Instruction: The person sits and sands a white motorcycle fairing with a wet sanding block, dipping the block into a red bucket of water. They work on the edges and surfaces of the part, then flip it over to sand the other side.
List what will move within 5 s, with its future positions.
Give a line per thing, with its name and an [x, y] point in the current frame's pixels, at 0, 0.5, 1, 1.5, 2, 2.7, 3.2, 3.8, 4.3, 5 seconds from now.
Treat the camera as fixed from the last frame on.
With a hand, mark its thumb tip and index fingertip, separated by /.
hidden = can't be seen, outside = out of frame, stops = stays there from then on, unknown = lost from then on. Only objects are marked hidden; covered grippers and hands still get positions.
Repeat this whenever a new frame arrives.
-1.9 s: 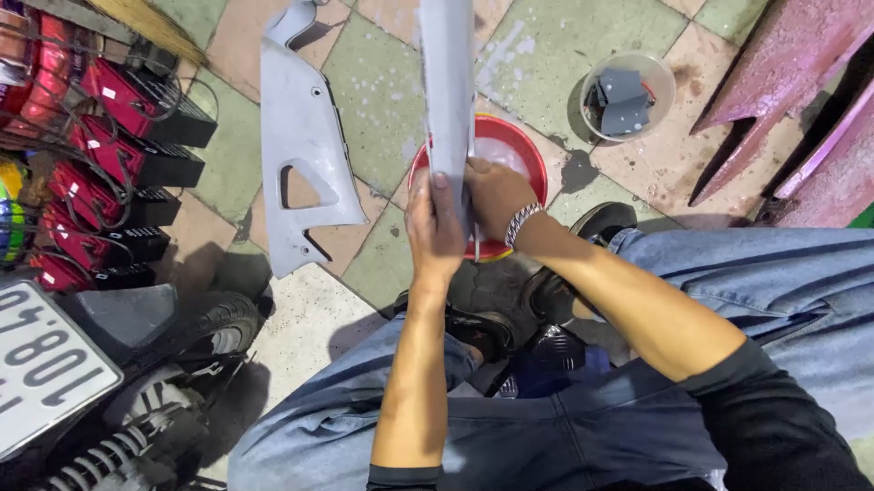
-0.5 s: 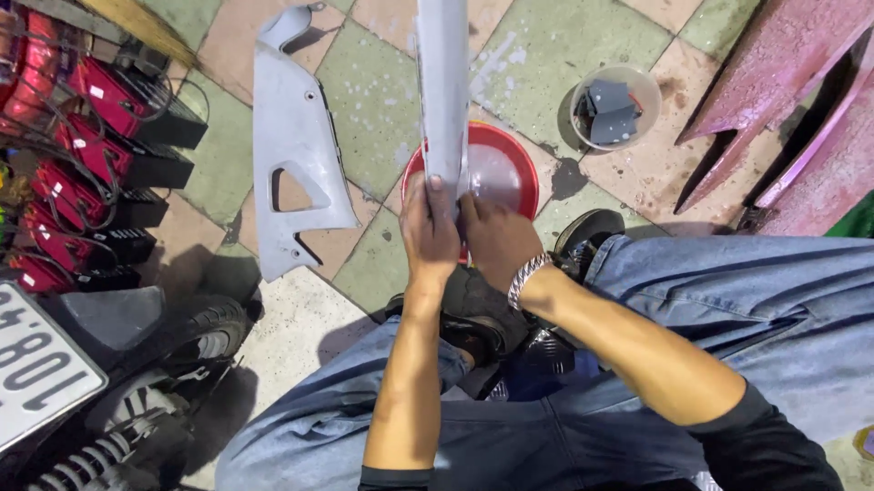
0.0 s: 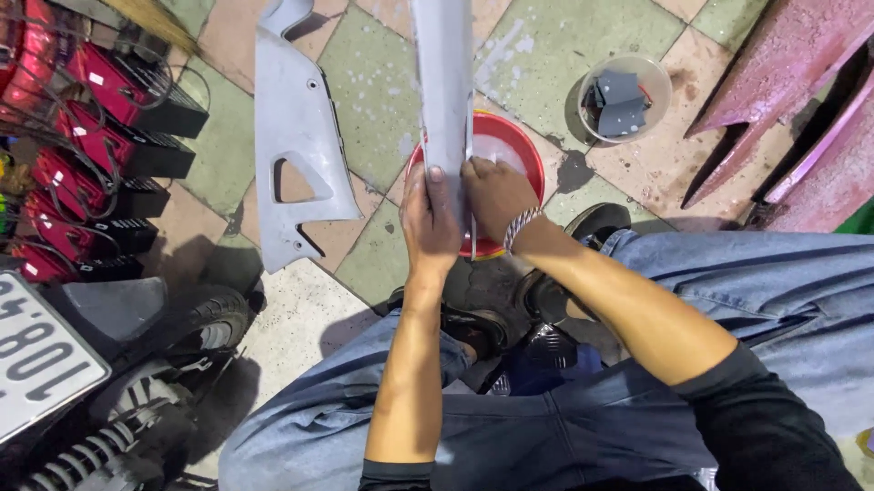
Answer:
white motorcycle fairing with round keyhole: [444, 82] [450, 74] [445, 78] [455, 75] [445, 76] [450, 72] [431, 78] stops
left hand: [435, 172]/[448, 178] [441, 172]/[455, 177] [439, 170]/[449, 174] [450, 169]/[459, 173] [437, 171]/[444, 160] [439, 170]/[455, 172] [421, 174]/[425, 162] [414, 171]/[428, 170] [423, 163]/[440, 170] [426, 164]/[439, 158]
right hand: [476, 183]/[464, 164] [482, 213]/[466, 180] [483, 212]/[469, 184] [480, 204]/[469, 178] [481, 223]/[463, 182] [482, 204]/[468, 170] [484, 181]/[481, 171] [497, 189]/[497, 195] [463, 206]/[450, 183] [476, 224]/[460, 185]

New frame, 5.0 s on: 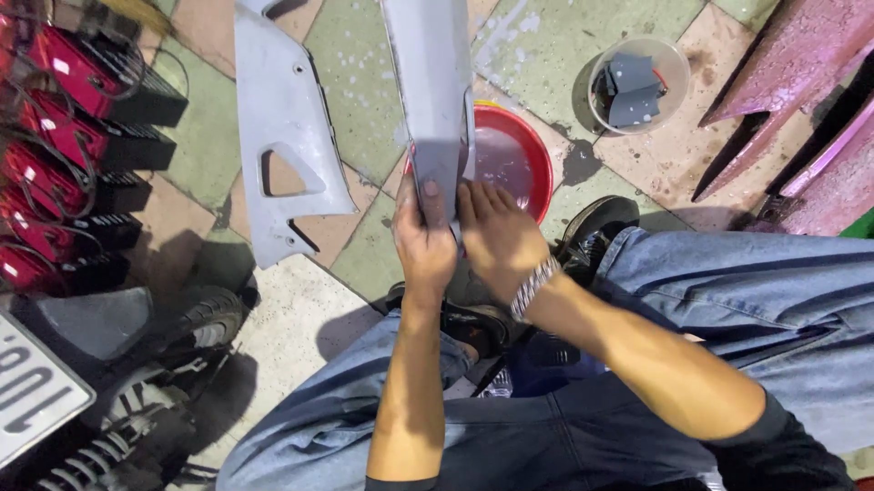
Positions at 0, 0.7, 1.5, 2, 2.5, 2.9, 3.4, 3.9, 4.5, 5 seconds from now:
white motorcycle fairing with round keyhole: [429, 79] [433, 92] [439, 91] [403, 78] [398, 77] [399, 82] [420, 67] [419, 57] [412, 51] [418, 56]
left hand: [426, 178]/[439, 169] [439, 185]/[439, 165] [441, 185]/[436, 176] [395, 172]/[414, 177] [401, 174]/[413, 174] [406, 177]/[418, 180] [434, 169]/[424, 155] [434, 154]/[441, 166] [427, 158]/[437, 171] [427, 161]/[435, 176]
right hand: [479, 230]/[461, 188] [474, 241]/[464, 196] [480, 223]/[456, 179] [507, 216]/[493, 183] [481, 181]/[471, 155] [458, 202]/[444, 168] [467, 213]/[454, 173] [468, 201]/[456, 165] [464, 205]/[454, 169] [469, 198]/[457, 167]

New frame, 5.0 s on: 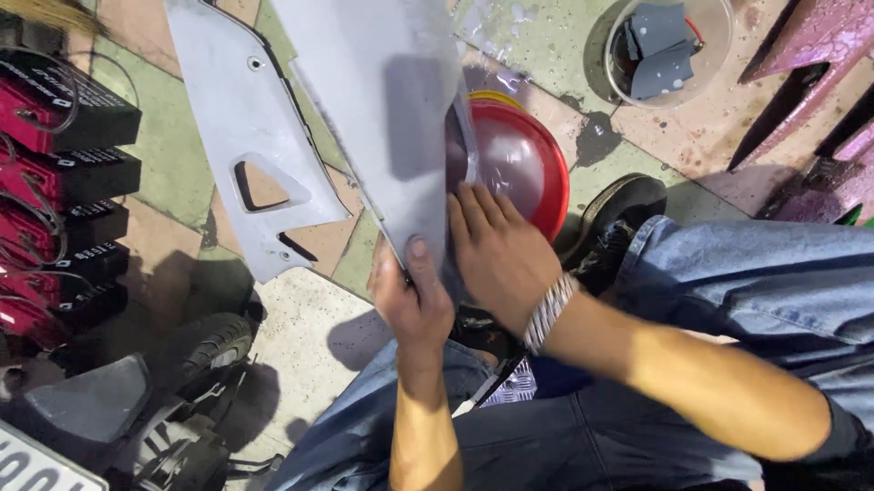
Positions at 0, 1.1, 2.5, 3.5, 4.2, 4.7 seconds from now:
white motorcycle fairing with round keyhole: [380, 95] [345, 128] [386, 145] [392, 146] [389, 146] [394, 154]
dark gray sanding block: hidden [497, 181] [497, 157] [476, 160] [486, 138] [478, 144]
left hand: [412, 234]/[424, 241] [353, 243]/[373, 241] [400, 243]/[374, 215] [403, 243]/[392, 222] [396, 239]/[392, 239] [399, 237]/[389, 233]
right hand: [469, 236]/[449, 197] [469, 186]/[475, 167] [467, 179]/[475, 150] [447, 172]/[455, 155] [461, 147]/[469, 136] [457, 155]/[469, 136]

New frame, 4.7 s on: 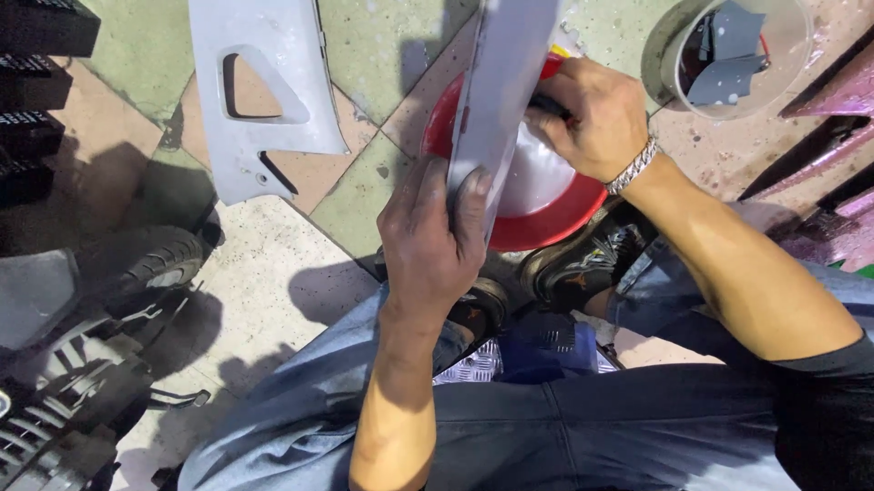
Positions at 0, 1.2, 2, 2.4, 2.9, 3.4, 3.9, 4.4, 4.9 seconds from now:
white motorcycle fairing with round keyhole: [503, 75] [490, 91] [494, 109] [495, 109] [484, 117] [489, 111] [493, 119] [493, 112] [496, 104]
dark gray sanding block: [549, 105] [549, 107] [554, 108] [552, 107] [555, 97] [561, 94] [551, 102] [545, 106] [559, 80]
left hand: [478, 179]/[459, 173] [480, 192]/[437, 152] [507, 194]/[457, 154] [508, 196]/[455, 150] [499, 196]/[457, 156] [505, 191]/[458, 161] [508, 193]/[462, 156] [506, 191]/[458, 157] [502, 191]/[440, 130]
right hand: [525, 110]/[539, 93] [512, 113]/[538, 103] [526, 105]/[541, 99] [518, 109]/[544, 97] [524, 94]/[540, 96] [526, 90]/[541, 91] [515, 107]/[536, 95] [512, 114]/[537, 98] [519, 83]/[542, 72]

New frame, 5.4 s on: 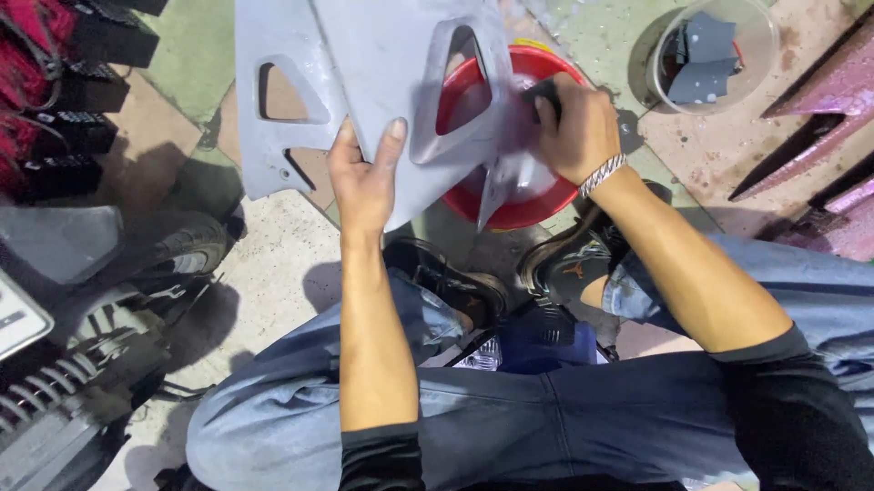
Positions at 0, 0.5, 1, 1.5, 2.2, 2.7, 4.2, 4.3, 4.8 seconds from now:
white motorcycle fairing with round keyhole: [399, 55] [316, 50] [242, 42] [200, 73] [294, 58] [327, 33] [309, 12] [314, 7] [314, 20]
dark gray sanding block: [539, 101] [529, 85] [444, 169] [463, 203] [479, 172] [488, 154] hidden hidden hidden
left hand: [398, 124]/[384, 99] [351, 147]/[332, 115] [333, 173]/[297, 149] [351, 196]/[286, 170] [407, 182]/[368, 168] [420, 165]/[381, 142] [452, 149]/[399, 136] [457, 148]/[410, 135] [459, 143]/[402, 129]
right hand: [551, 102]/[551, 108] [527, 78]/[524, 83] [435, 164]/[429, 152] [439, 228]/[436, 204] [540, 120]/[537, 118] [491, 133]/[506, 96] [480, 145]/[508, 114] [464, 185]/[504, 148] [476, 149]/[498, 122]

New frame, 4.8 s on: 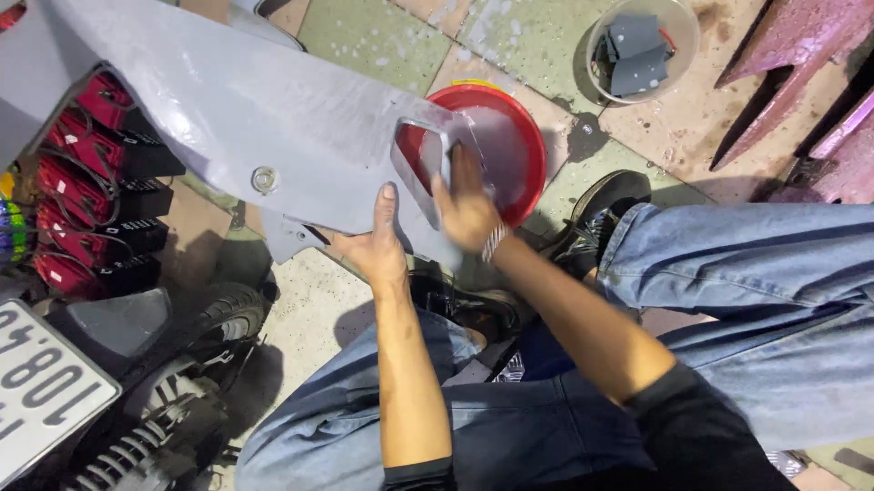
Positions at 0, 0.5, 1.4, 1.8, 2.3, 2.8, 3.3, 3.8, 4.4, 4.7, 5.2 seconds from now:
white motorcycle fairing with round keyhole: [259, 112] [251, 115] [247, 108] [250, 112] [249, 116] [242, 116] [254, 125] [232, 141] [237, 154] stops
left hand: [394, 175]/[350, 174] [387, 177]/[343, 176] [392, 182]/[361, 176] [394, 181]/[362, 176] [393, 185]/[363, 180] [379, 193]/[345, 183] [380, 274]/[379, 209] [411, 234]/[421, 209] [419, 233]/[425, 205] stops
right hand: [434, 176]/[455, 149] [434, 137]/[445, 114] [426, 154]/[455, 117] [454, 146]/[456, 122] [442, 146]/[445, 115] [434, 147]/[444, 106] [434, 157]/[436, 113] [431, 196]/[441, 149] [429, 188]/[439, 136] [427, 175]/[436, 129] [433, 192]/[438, 144]

